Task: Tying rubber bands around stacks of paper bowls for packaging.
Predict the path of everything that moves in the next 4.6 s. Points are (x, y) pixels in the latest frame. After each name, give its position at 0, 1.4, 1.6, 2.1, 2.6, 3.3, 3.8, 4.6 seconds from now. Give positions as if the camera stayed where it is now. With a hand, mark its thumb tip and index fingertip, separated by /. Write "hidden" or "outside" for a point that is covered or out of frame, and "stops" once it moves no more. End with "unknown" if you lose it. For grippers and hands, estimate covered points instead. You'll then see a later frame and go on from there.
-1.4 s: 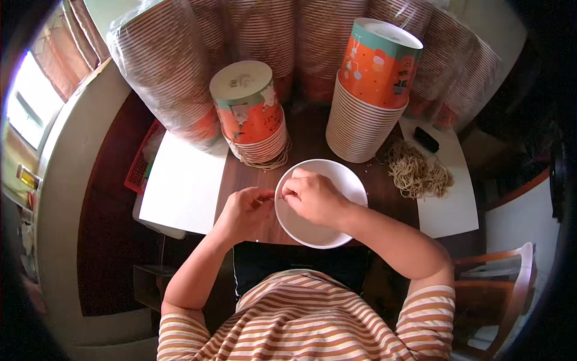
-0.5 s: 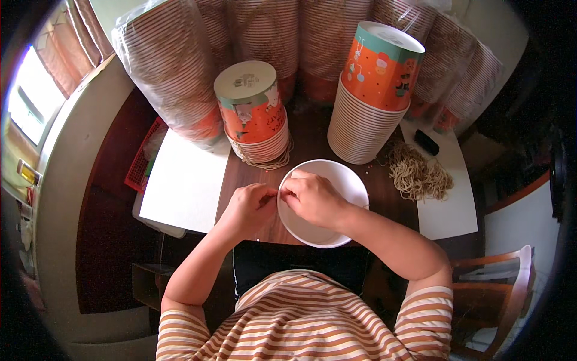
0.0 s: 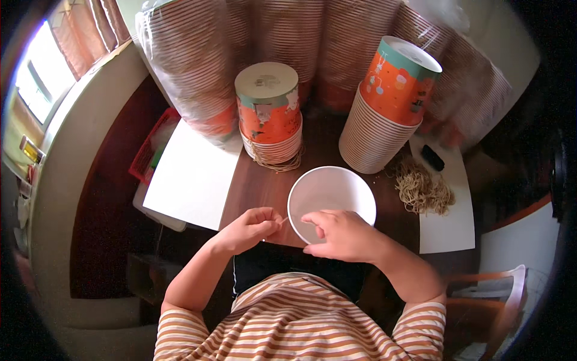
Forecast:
orange and teal paper bucket: (331, 204) (315, 199) (316, 199) (316, 204) (282, 196) (276, 197) stops
piece of beige twine: (285, 219) (295, 222) (292, 221) (310, 216) (278, 205) (276, 205) (277, 206) (264, 211)
left hand: (279, 224)/(281, 229) (284, 230)/(287, 232) (285, 235)/(285, 233) (284, 247)/(281, 244) (280, 249)/(276, 246) (279, 250)/(274, 245) (278, 250)/(275, 247) (272, 251)/(274, 251)
right hand: (310, 249)/(309, 220) (309, 233)/(307, 226) (301, 230)/(302, 226) (301, 258)/(300, 253) (292, 249)/(283, 244) (292, 244)/(283, 241) (289, 242)/(282, 240) (295, 233)/(296, 233)

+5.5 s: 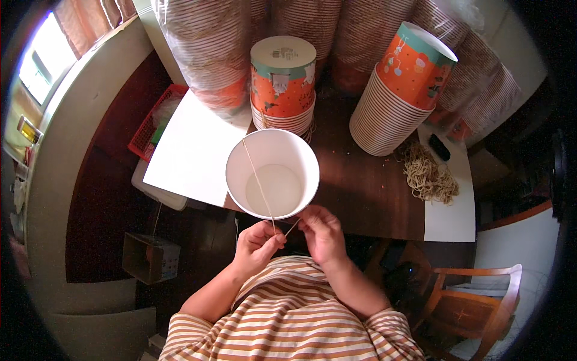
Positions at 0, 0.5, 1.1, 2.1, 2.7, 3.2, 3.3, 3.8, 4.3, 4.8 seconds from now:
orange and teal paper bucket: (272, 175) (284, 167) (286, 169) (285, 164) (286, 162) (307, 195) (314, 190) (350, 139) (367, 80) (295, 49)
piece of beige twine: (263, 193) (249, 192) (260, 183) (268, 179) (267, 173) (296, 203) (301, 205) (310, 189) (348, 128) (268, 90)
left hand: (279, 235)/(280, 238) (280, 234)/(277, 228) (286, 230)/(289, 223) (285, 233)/(288, 230) (255, 155)/(245, 144) (272, 156)/(277, 143) (274, 170)/(270, 146) (305, 209)/(310, 203) (359, 176)/(355, 146) (265, 134)/(267, 127)
right hand: (305, 213)/(301, 210) (295, 215)/(291, 211) (295, 222)/(290, 216) (291, 209)/(288, 212) (335, 182)/(330, 182) (363, 179)/(357, 173) (367, 186)/(367, 178) (384, 181)/(391, 181) (395, 131)/(401, 133) (332, 55)/(332, 42)

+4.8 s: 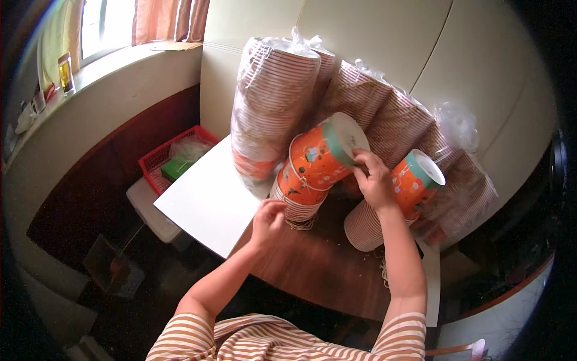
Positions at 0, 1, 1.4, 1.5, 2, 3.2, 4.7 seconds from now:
orange and teal paper bucket: (328, 152) (311, 168) stops
left hand: (281, 211)/(285, 206) (282, 213)/(279, 189) (283, 214)/(279, 188) (283, 213)/(280, 189) (283, 215)/(279, 190) stops
right hand: (355, 168)/(359, 159) (324, 169)/(329, 161) (324, 168)/(328, 160) (324, 169)/(328, 161) (322, 176)/(326, 166) (311, 219)/(315, 219) (330, 169)/(331, 163)

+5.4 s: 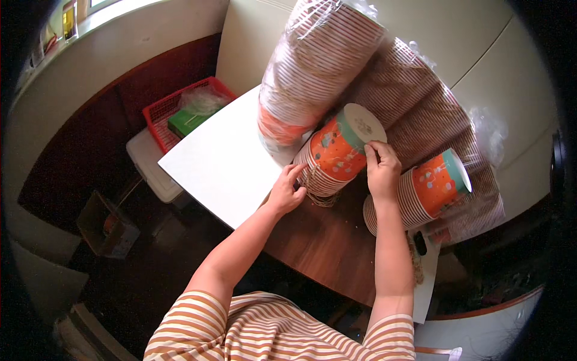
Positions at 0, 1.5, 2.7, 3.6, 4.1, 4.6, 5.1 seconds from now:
left hand: (302, 187)/(305, 164) (304, 144)/(307, 142) (309, 153)/(303, 138) (302, 133)/(305, 130) (302, 143)/(298, 133) (302, 191)/(299, 179) (314, 223)/(318, 215)
right hand: (370, 147)/(372, 145) (370, 178)/(363, 176) (355, 167)/(342, 163) (317, 191)/(348, 161) (317, 193)/(344, 165) (450, 182)/(464, 174) (455, 179)/(463, 176)

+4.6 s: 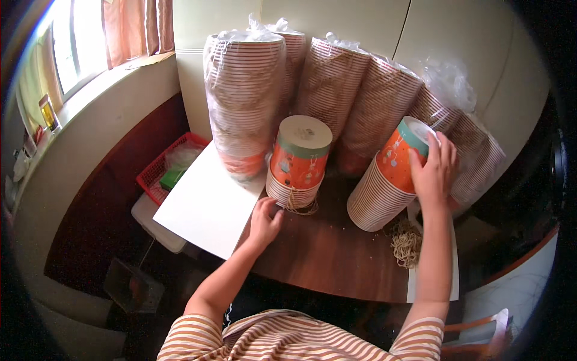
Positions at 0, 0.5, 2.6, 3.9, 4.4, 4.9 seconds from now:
orange and teal paper bucket: (405, 154) (410, 152) (342, 246) stops
piece of beige twine: hidden hidden hidden (489, 199) (355, 288) (346, 292)
left hand: (280, 212)/(274, 201) (299, 237)/(300, 229) (314, 246)/(303, 215) (303, 291)/(307, 283) (321, 296)/(325, 300) (322, 303)/(324, 307)
right hand: (414, 151)/(426, 136) (425, 145)/(433, 138) (408, 248)/(409, 247) (532, 132)/(531, 131) (351, 292)/(351, 289) (334, 305)/(334, 302)

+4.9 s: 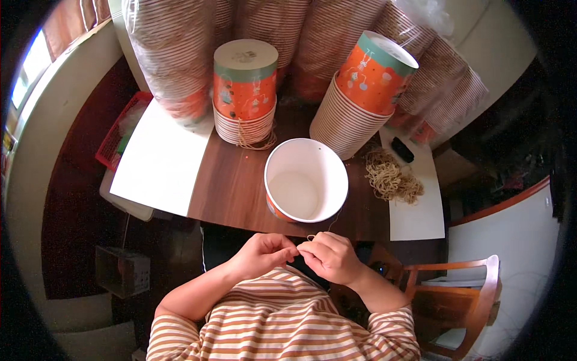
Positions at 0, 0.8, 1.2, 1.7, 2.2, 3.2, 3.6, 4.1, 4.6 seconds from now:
left hand: (293, 250)/(297, 254) (264, 229)/(261, 229) (259, 231)/(257, 233) stops
right hand: (307, 251)/(305, 248) (362, 256)/(370, 254) (354, 245)/(369, 240) (359, 246)/(370, 245) (346, 259)/(357, 251) (354, 251)/(368, 249) (354, 251)/(365, 246) (353, 248)/(365, 245) (357, 251)/(371, 254)

